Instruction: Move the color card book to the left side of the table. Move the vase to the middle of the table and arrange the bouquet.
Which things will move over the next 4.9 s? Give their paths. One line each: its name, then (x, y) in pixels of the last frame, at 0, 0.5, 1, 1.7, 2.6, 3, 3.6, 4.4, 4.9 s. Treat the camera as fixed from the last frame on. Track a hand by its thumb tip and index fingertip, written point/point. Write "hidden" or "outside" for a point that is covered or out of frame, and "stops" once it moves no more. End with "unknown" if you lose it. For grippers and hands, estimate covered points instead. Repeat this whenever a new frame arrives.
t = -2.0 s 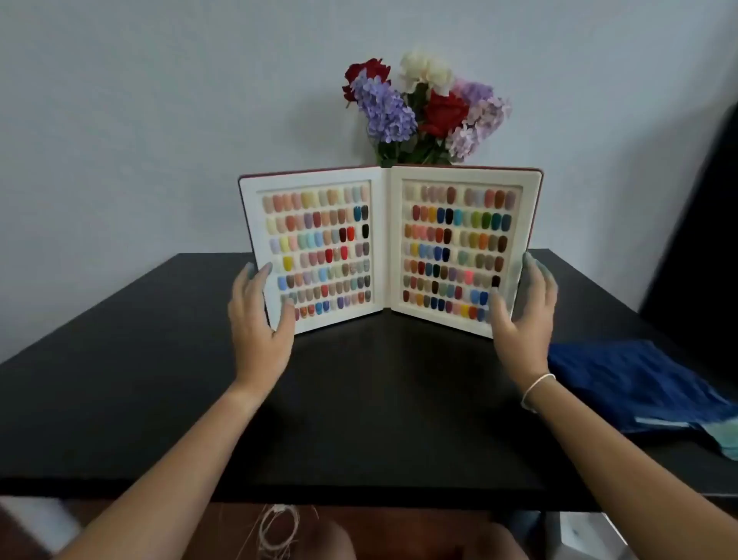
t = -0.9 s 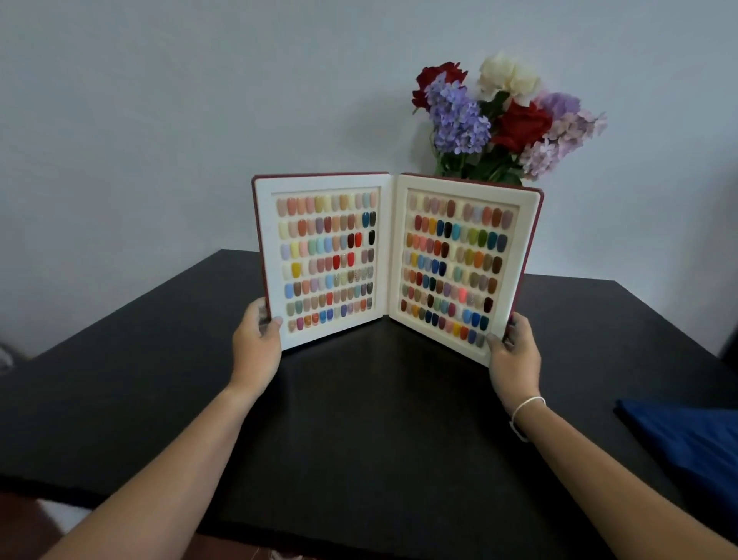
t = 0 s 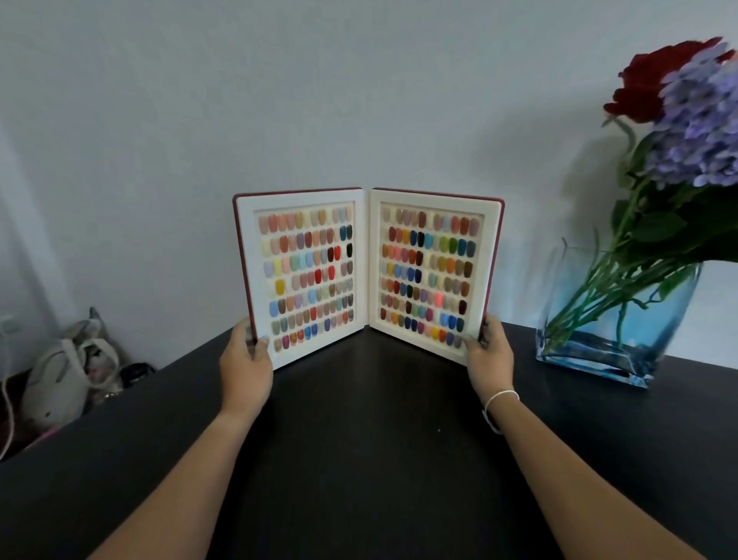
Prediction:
bouquet of mixed flowers: (686, 156) (686, 156) (686, 156) (686, 156) (686, 156) (686, 156) (689, 159) (639, 156) (642, 165)
left hand: (265, 337)/(260, 315) (268, 324)/(260, 300) (267, 324)/(259, 300) (263, 325)/(248, 297) (385, 349)/(370, 311) (612, 260)/(596, 222) (682, 223)/(660, 186) (574, 216)/(584, 210) (589, 235)/(584, 231)
right hand: (464, 334)/(469, 309) (451, 306)/(459, 287) (455, 310)/(461, 286) (463, 314)/(471, 288) (649, 380)/(664, 342) outside outside (685, 224)/(715, 195) outside

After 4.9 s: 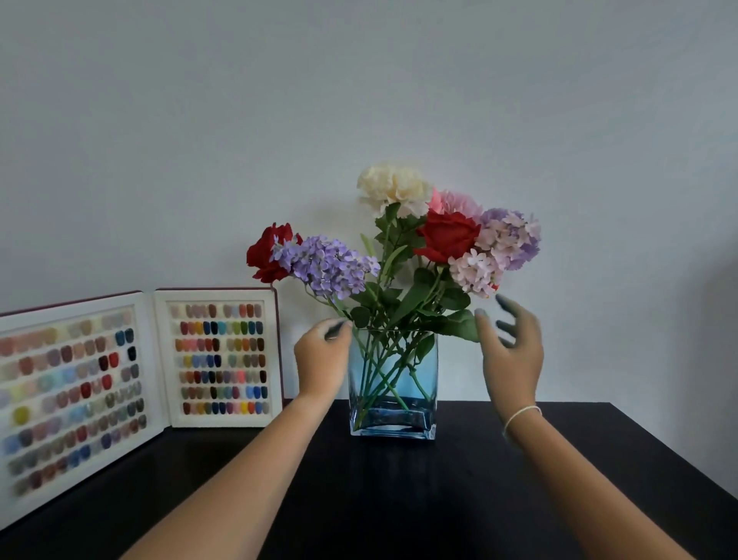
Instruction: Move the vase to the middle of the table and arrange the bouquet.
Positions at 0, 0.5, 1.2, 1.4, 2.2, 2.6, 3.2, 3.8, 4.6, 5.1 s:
left hand: (347, 323)/(348, 318) (395, 304)/(397, 294) (374, 323)/(386, 317) (362, 325)/(377, 317) (379, 340)/(387, 320) (382, 336)/(390, 319) (363, 329)/(374, 321) (373, 338)/(380, 320) (355, 350)/(361, 331) (370, 330)/(378, 318)
right hand: (479, 309)/(495, 291) (471, 269)/(492, 226) (501, 297)/(501, 289) (511, 301)/(512, 296) (482, 264)/(490, 240) (462, 232)/(467, 222) (430, 214)/(428, 218) (450, 227)/(448, 209) (466, 312)/(464, 297) (469, 315)/(462, 312)

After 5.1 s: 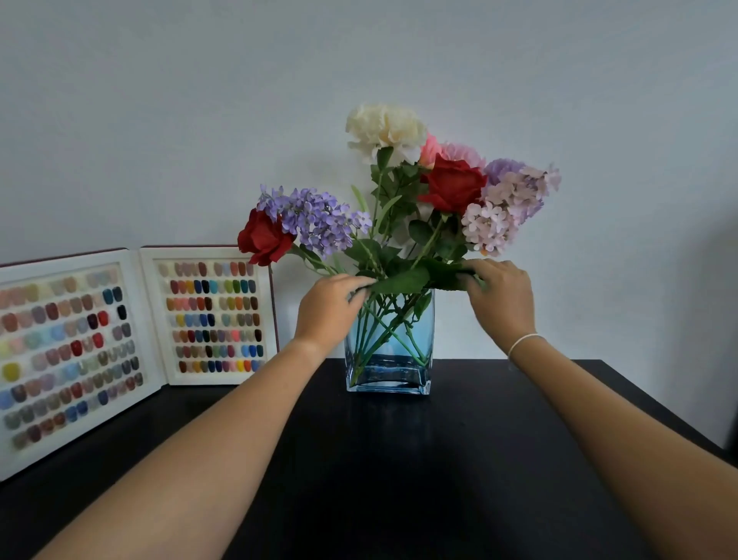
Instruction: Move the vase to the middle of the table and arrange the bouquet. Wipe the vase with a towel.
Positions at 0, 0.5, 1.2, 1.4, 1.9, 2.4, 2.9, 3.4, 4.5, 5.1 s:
dark blue towel: hidden hidden hidden hidden hidden hidden outside outside outside (412, 416)
left hand: (365, 287)/(373, 276) (363, 286)/(367, 273) (337, 357)/(334, 345) (337, 357)/(345, 351) (332, 368)/(348, 363) (336, 378)/(346, 370) (351, 435)/(360, 418) outside/(643, 540) (573, 505)/(582, 503) (361, 364)/(361, 352)
right hand: (467, 271)/(460, 269) (475, 285)/(468, 278) (441, 364)/(438, 351) (446, 360)/(428, 356) (456, 356)/(431, 357) (457, 363)/(435, 361) (500, 422)/(472, 409) (720, 491)/(674, 453) (702, 515)/(691, 508) (440, 350)/(439, 349)

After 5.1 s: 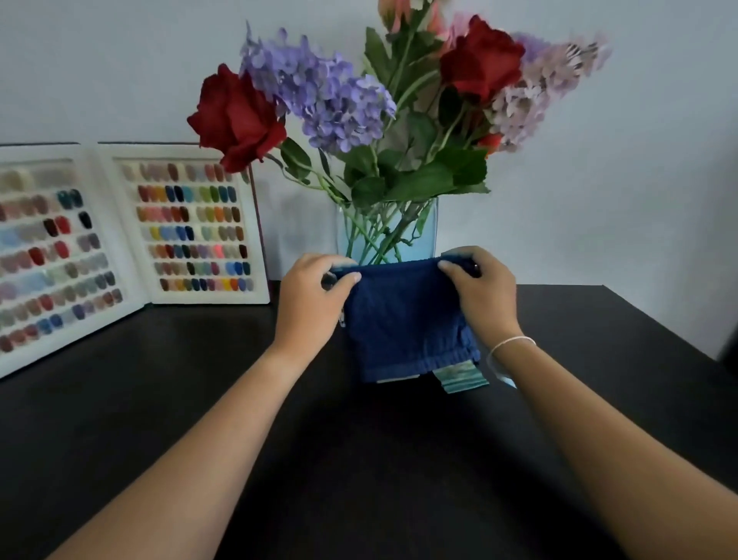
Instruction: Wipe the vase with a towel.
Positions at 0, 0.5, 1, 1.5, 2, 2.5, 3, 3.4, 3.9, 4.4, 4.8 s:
dark blue towel: (409, 321) (388, 284) (385, 278) (382, 275) (383, 271) (378, 260) (379, 259) (386, 259) (381, 289) (368, 271) (386, 289)
left hand: (354, 274)/(355, 261) (331, 250)/(328, 229) (329, 262)/(335, 242) (316, 264)/(334, 247) (307, 265)/(337, 255) (308, 266)/(337, 254) (305, 267)/(337, 255) (308, 265)/(340, 257) stops
right hand: (442, 260)/(441, 258) (429, 230)/(426, 225) (425, 224)/(443, 227) (382, 252)/(429, 219) (390, 251)/(424, 219) (372, 250)/(391, 214) (384, 264)/(377, 221) (393, 259)/(396, 219) (372, 320)/(352, 291) (371, 278)/(351, 238) (389, 321)/(363, 280)

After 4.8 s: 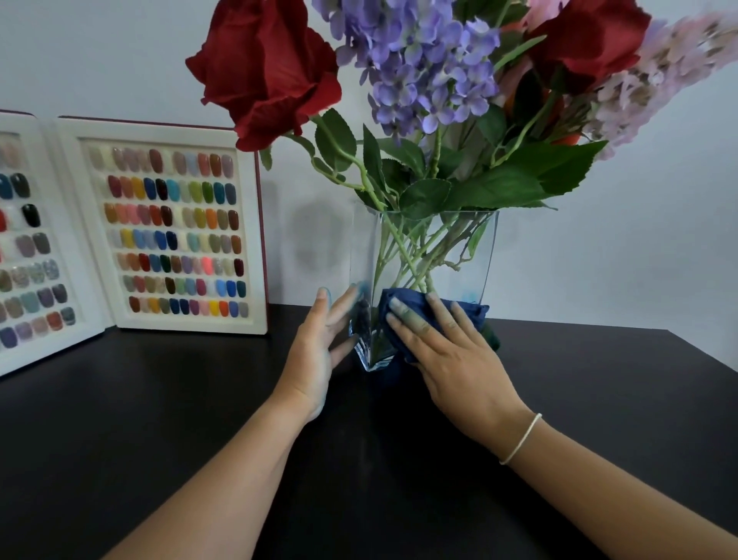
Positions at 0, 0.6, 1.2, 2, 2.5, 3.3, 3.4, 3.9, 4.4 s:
dark blue towel: (432, 329) (472, 310) (470, 336) (473, 369) (468, 366) (459, 364) (456, 364) (404, 377) (460, 364)
right hand: (423, 368)/(393, 313) (478, 280)/(490, 235) (477, 326)/(470, 285) (469, 356)/(465, 327) (462, 342)/(459, 325) (456, 354)/(454, 329) (453, 354)/(449, 330) (399, 367)/(391, 344) (472, 352)/(457, 340)

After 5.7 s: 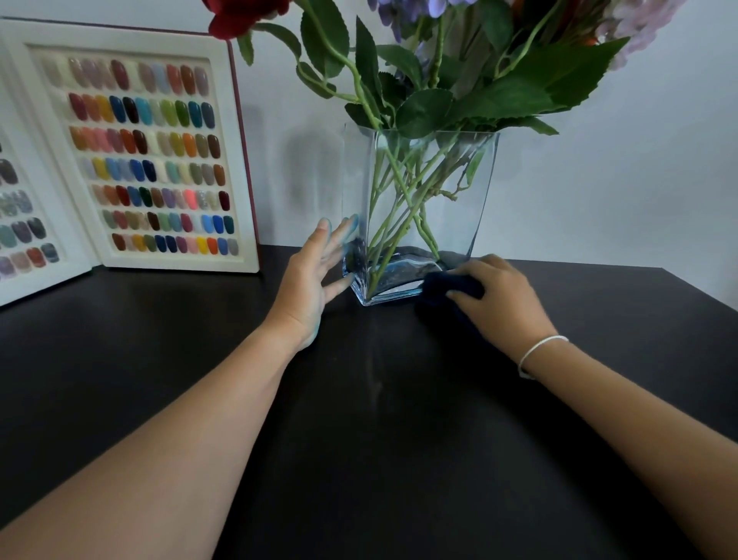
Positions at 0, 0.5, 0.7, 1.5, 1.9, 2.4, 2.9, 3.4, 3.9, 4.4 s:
dark blue towel: (451, 300) (392, 309) (436, 300) (475, 271) (457, 300) (474, 236) (455, 296) (498, 185) (493, 220) (456, 293)
right hand: (449, 291)/(446, 274) (387, 302)/(379, 283) (439, 291)/(432, 275) (472, 267)/(464, 242) (461, 291)/(445, 271) (482, 217)/(465, 198) (467, 289)/(448, 274) (516, 173)/(504, 150) (506, 210)/(484, 189) (468, 289)/(447, 271)

